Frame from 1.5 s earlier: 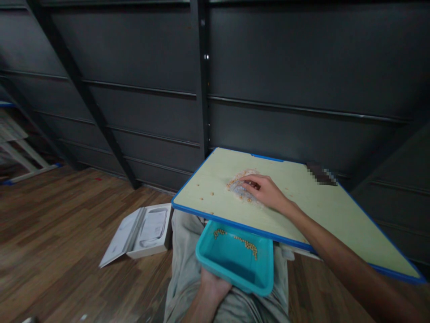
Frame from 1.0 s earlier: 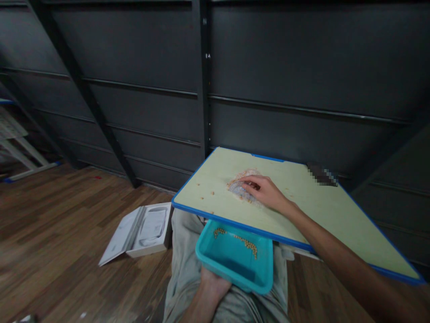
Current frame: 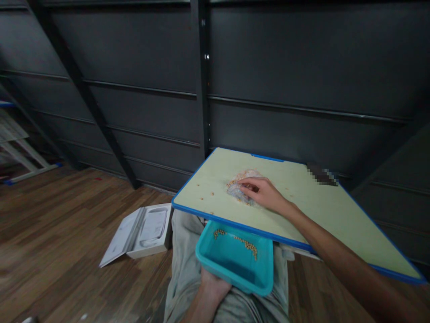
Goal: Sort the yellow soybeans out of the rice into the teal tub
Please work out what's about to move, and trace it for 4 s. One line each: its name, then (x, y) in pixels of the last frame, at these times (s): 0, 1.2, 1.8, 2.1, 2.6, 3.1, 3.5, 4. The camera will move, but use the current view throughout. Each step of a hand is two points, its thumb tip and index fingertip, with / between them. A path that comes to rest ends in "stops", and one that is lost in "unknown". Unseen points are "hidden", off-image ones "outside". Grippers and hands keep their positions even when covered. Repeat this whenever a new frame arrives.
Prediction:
clear plastic protractor: (240, 194) (236, 199) (235, 202) (234, 205) (233, 208) (232, 212) (233, 212) (243, 191)
left hand: (216, 238)/(230, 236) (216, 236)/(231, 234) (217, 236)/(232, 233) (218, 233)/(234, 227) (224, 238)/(233, 230) (218, 235)/(231, 231) (219, 234)/(232, 230) (216, 237)/(229, 235)
right hand: (242, 189)/(236, 185) (239, 196)/(232, 191) (237, 200)/(231, 195) (237, 202)/(231, 198) (235, 205)/(230, 200) (235, 212)/(229, 205) (235, 210)/(230, 203) (245, 190)/(239, 185)

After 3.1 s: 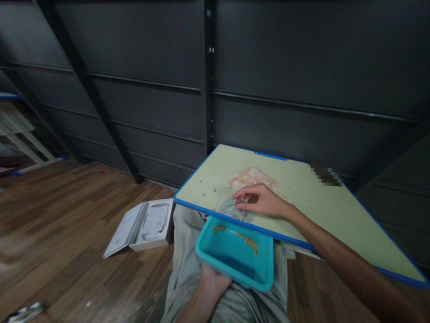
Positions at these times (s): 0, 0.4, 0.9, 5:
teal plastic tub: (235, 252) (235, 253) (235, 253) (274, 267)
clear plastic protractor: (234, 209) (235, 209) (245, 189) (297, 187)
left hand: (219, 232)/(232, 228) (220, 231)/(233, 227) (217, 233)/(230, 232) (255, 243)/(266, 248)
right hand: (237, 209)/(231, 202) (237, 207)/(232, 200) (247, 187)/(241, 183) (305, 184)/(298, 181)

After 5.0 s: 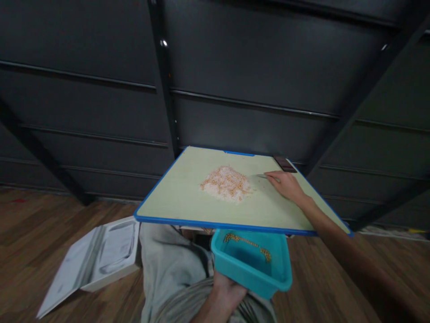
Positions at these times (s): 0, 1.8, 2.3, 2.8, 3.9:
teal plastic tub: (251, 260) (230, 255) hidden hidden (217, 251)
clear plastic protractor: (263, 180) (240, 158) (251, 164) (230, 172) (225, 182)
left hand: (232, 243)/(242, 244) (218, 245)/(224, 241) unknown
right hand: (269, 177)/(264, 175) (243, 156)/(240, 154) (253, 161)/(252, 161) (236, 168)/(231, 167) (229, 178)/(225, 179)

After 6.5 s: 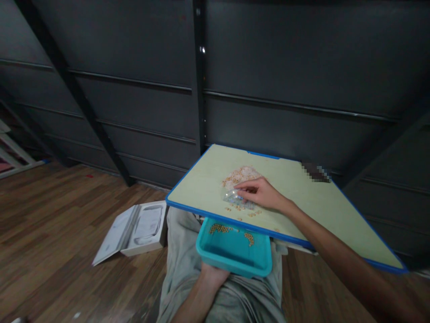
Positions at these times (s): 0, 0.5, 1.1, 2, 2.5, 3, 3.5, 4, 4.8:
teal plastic tub: (234, 247) (234, 247) (234, 247) (232, 246) (238, 249) (251, 256) (259, 259) (255, 257) (249, 255)
clear plastic protractor: (239, 199) (236, 202) (233, 210) (243, 200) (247, 204) (255, 209) (264, 220) (261, 217) (250, 191)
right hand: (239, 194)/(233, 191) (236, 198)/(230, 193) (233, 209)/(227, 202) (246, 195)/(242, 195) (247, 199)/(245, 198) (253, 203)/(251, 203) (263, 214)/(263, 211) (259, 211)/(258, 208) (249, 186)/(247, 186)

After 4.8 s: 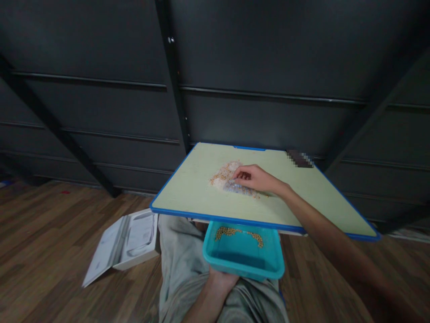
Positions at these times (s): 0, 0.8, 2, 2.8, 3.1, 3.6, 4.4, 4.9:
clear plastic protractor: (237, 187) (237, 183) (235, 189) (233, 193) (233, 196) (232, 199) (234, 191) (235, 183)
right hand: (236, 182)/(235, 182) (236, 176)/(233, 177) (233, 181)/(232, 181) (230, 186)/(228, 186) (230, 190)/(228, 190) (230, 193)/(228, 193) (231, 186)/(229, 186) (234, 177)/(230, 176)

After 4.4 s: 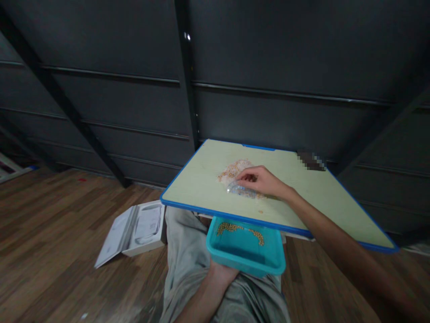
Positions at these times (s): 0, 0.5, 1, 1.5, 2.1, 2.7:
right hand: (239, 184)/(237, 183) (243, 174)/(239, 174) (240, 178)/(238, 178) (239, 180)/(236, 180) (237, 184)/(234, 183) (236, 188)/(233, 187)

